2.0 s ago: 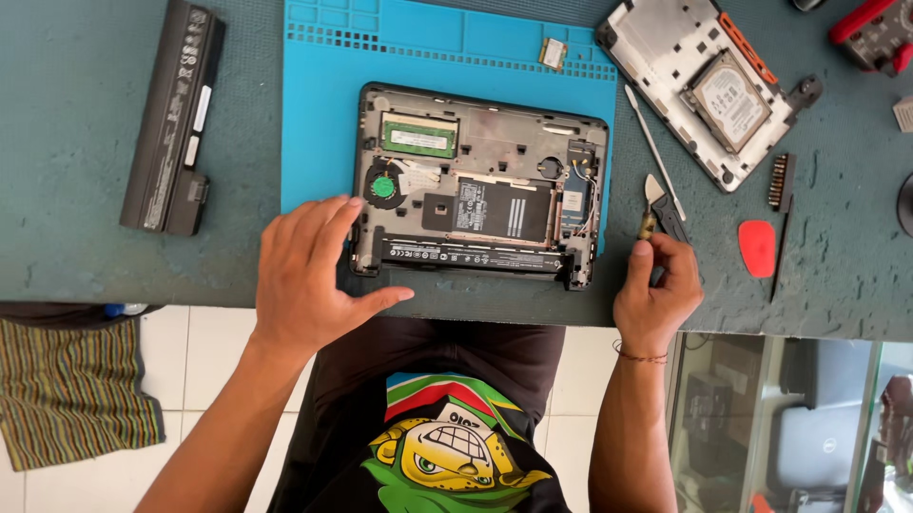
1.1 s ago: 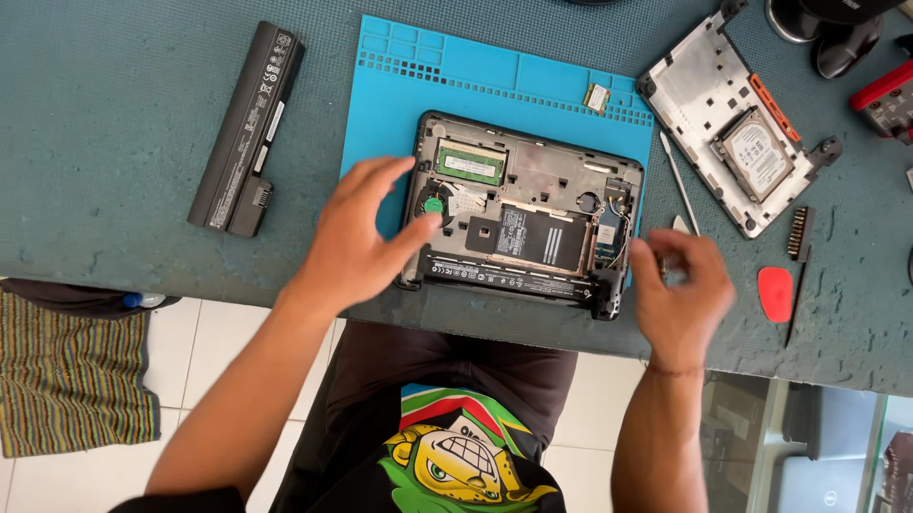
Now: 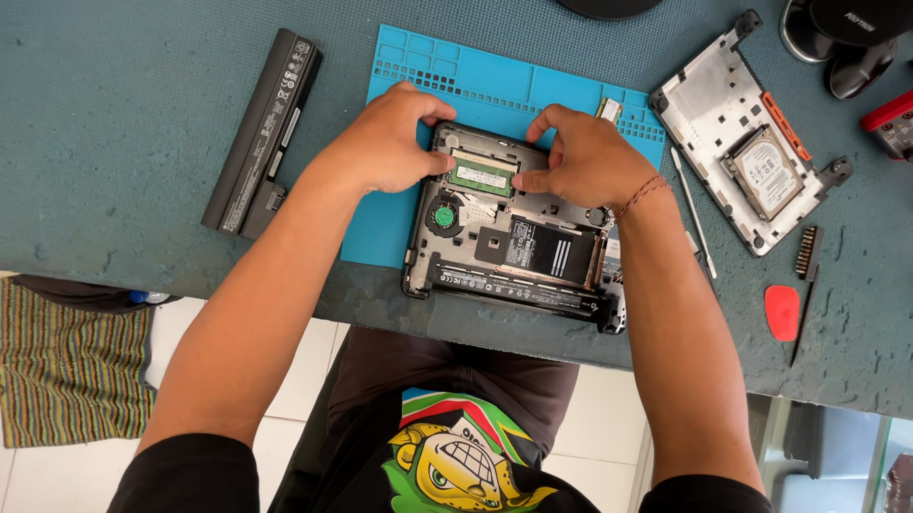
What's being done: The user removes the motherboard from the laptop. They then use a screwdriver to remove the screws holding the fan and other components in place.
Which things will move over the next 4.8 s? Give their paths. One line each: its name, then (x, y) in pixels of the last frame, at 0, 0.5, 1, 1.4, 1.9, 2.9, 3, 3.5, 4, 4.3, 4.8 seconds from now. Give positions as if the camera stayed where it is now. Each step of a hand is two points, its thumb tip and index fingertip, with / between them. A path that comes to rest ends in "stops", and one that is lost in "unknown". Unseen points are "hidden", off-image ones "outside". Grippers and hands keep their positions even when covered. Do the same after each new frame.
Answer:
left hand: (454, 162)/(452, 117) (444, 165)/(454, 117) (442, 160)/(451, 116) (443, 165)/(451, 117) (445, 162)/(451, 115) (443, 165)/(451, 115) (442, 166)/(450, 115) (457, 181)/(463, 163) (447, 172)/(452, 168) (448, 177)/(453, 174) (451, 179)/(450, 176)
right hand: (514, 185)/(532, 147) (520, 185)/(533, 147) (517, 186)/(529, 146) (515, 186)/(527, 145) (508, 187)/(526, 147) (522, 186)/(520, 137) (519, 184)/(521, 142) (509, 193)/(508, 179) (509, 187)/(512, 192) stops

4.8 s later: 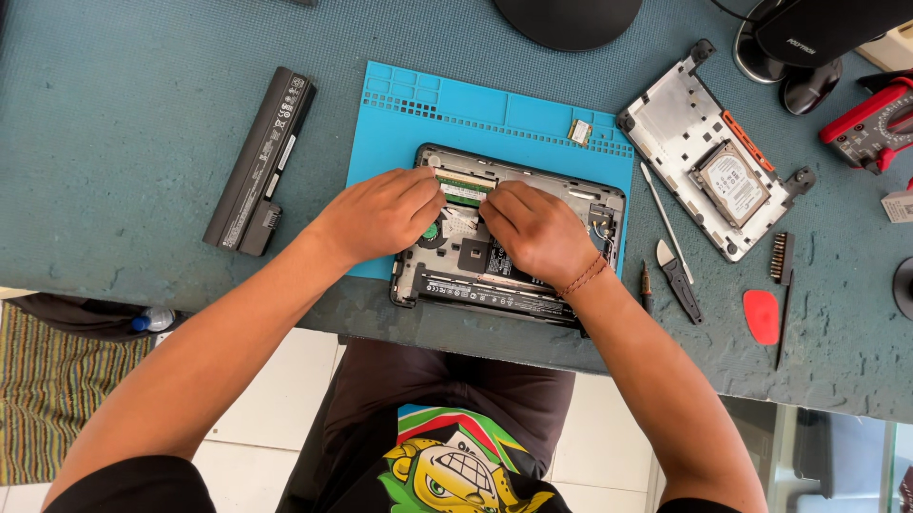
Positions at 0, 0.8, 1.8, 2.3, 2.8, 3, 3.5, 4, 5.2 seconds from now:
green RAM module: (462, 194) (482, 254) (518, 278) (522, 279) (526, 284) (528, 282) (531, 287) (547, 265) (568, 335)
left hand: (436, 195)/(434, 192) (454, 231)/(459, 234) (495, 276)/(497, 256) (499, 276)/(503, 255) (506, 274)/(510, 251) (506, 274)/(512, 254) (512, 277)/(523, 263) (478, 233)/(523, 267) (576, 378)/(581, 296)
right hand: (488, 205)/(488, 210) (519, 246)/(514, 248) (541, 277)/(538, 269) (549, 276)/(544, 270) (552, 282)/(547, 272) (551, 281)/(548, 271) (552, 284)/(552, 277) (568, 276)/(567, 270) (566, 308)/(556, 301)

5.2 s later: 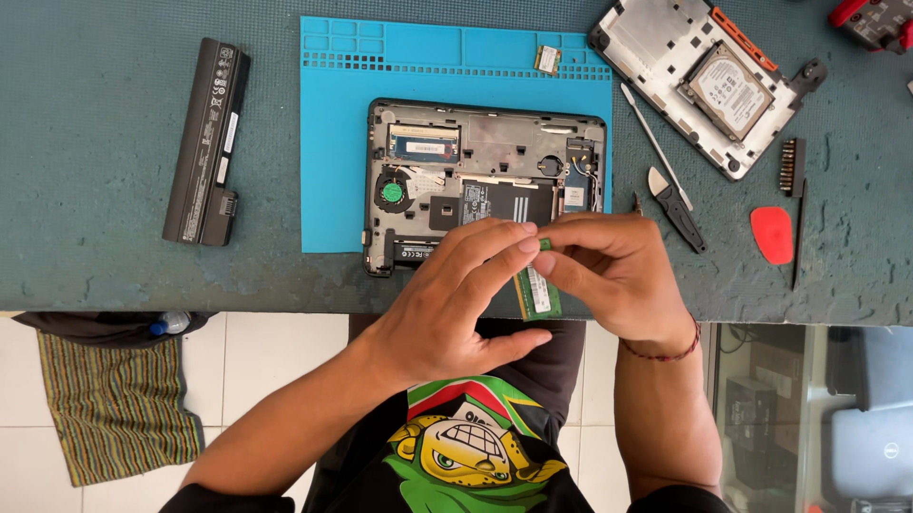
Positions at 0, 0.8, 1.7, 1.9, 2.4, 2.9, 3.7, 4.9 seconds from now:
green RAM module: (536, 285) (526, 229) (558, 230) (579, 237) (737, 103) (723, 90) stops
left hand: (551, 329)/(539, 241) (562, 293)/(499, 215) (539, 300)/(514, 212) (546, 280)/(529, 205) (564, 299)/(563, 239) (557, 300)/(558, 227) (505, 300)/(501, 275) (424, 246)/(360, 179)
right hand: (536, 256)/(524, 250) (551, 227)/(542, 218) (583, 226)/(573, 218) (601, 237)/(594, 227) (759, 111)/(747, 109) (750, 97)/(737, 90) (679, 190)/(672, 191) (572, 243)/(590, 227)

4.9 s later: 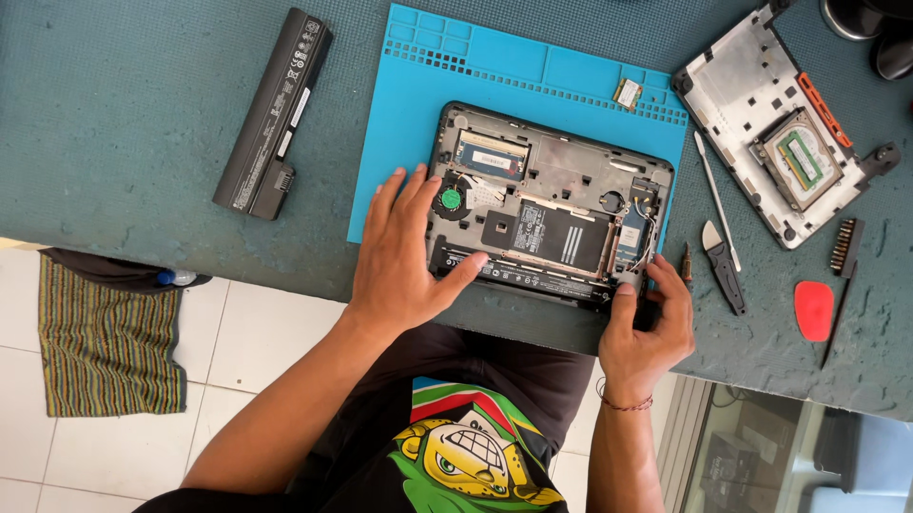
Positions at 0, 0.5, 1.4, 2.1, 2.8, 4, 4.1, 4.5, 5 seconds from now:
black and red screwdriver with brass tip: (685, 266) (685, 266) (685, 266) (685, 266) (697, 297) (691, 306) stops
left hand: (485, 258)/(436, 179) (483, 259)/(437, 179) (498, 274)/(464, 191) (591, 307)/(603, 219) (582, 339)/(612, 259) (595, 367)/(627, 315) stops
right hand: (629, 282)/(650, 269) (628, 283)/(648, 269) (631, 281)/(651, 268) (632, 290)/(651, 268) (699, 303)/(705, 296) (704, 311)/(701, 304) stops

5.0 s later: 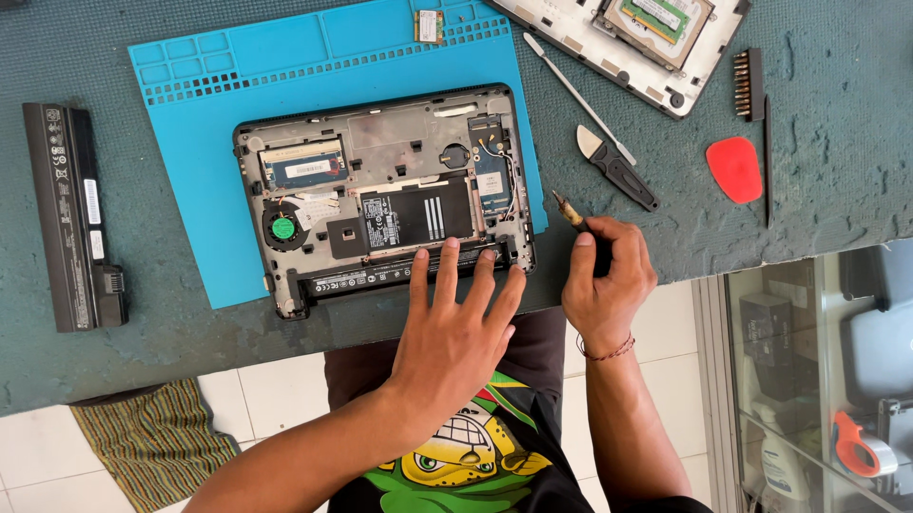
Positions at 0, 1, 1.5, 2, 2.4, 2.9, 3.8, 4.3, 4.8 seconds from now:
small black laptop with open underside: (385, 197) (385, 197) (385, 197) (385, 197) (384, 201) (360, 189) (364, 181) stops
black and red screwdriver with brass tip: (583, 229) (588, 231) (586, 230) (585, 207) hidden hidden hidden hidden hidden
left hand: (505, 324)/(519, 270) (505, 321)/(534, 275) (511, 328)/(533, 276) (336, 216)/(283, 164) (315, 219)/(247, 155) (284, 239)/(215, 190) (292, 227)/(242, 185) (313, 228)/(242, 180) (111, 348)/(191, 212)
right hand: (591, 231)/(589, 224) (594, 233)/(592, 226) (592, 233)/(589, 226) (581, 206)/(584, 199) (521, 189)/(534, 155) (533, 210)/(546, 151) (534, 196)/(545, 137) (530, 191)/(545, 141) (541, 176)/(550, 135)

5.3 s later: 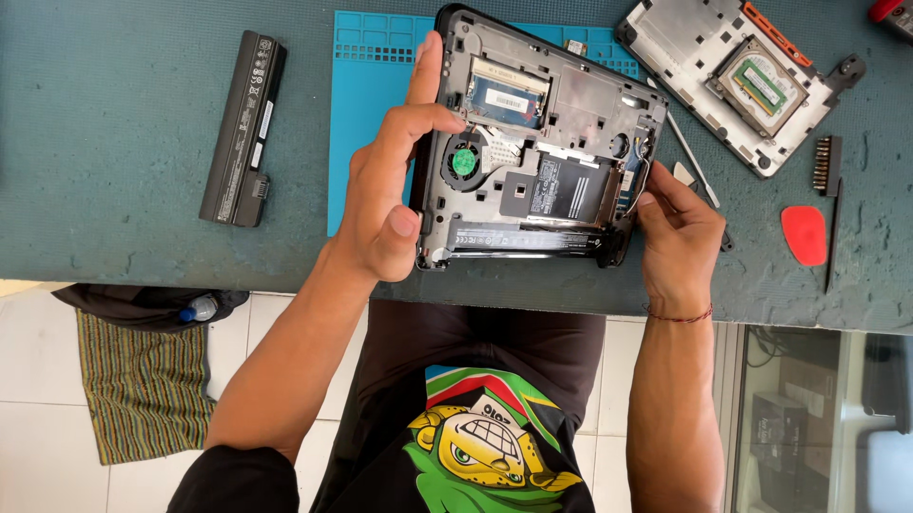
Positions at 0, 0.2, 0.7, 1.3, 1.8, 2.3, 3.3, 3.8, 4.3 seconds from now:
small black laptop with open underside: (536, 145) (532, 147) (528, 154) (527, 162) (530, 160) (521, 161) (501, 187) stops
black and red screwdriver with brass tip: (725, 241) (725, 241) (725, 241) (725, 241) (725, 241) (725, 241) (725, 241) (635, 177) (424, 68)
left hand: (405, 212)/(459, 132) (402, 230)/(453, 132) (386, 209)/(439, 130) (363, 220)/(417, 143) (350, 191)/(406, 153) (368, 189)/(416, 150) (391, 200)/(369, 159) (356, 186)/(360, 159) (400, 143)/(388, 107)
right hand: (643, 198)/(655, 168) (641, 198)/(657, 168) (640, 201)/(658, 168) (640, 196)/(652, 167) (648, 194)/(664, 169) (616, 191)/(648, 161) (650, 242)/(672, 219) (630, 187)/(652, 173) (420, 47)/(426, 22)

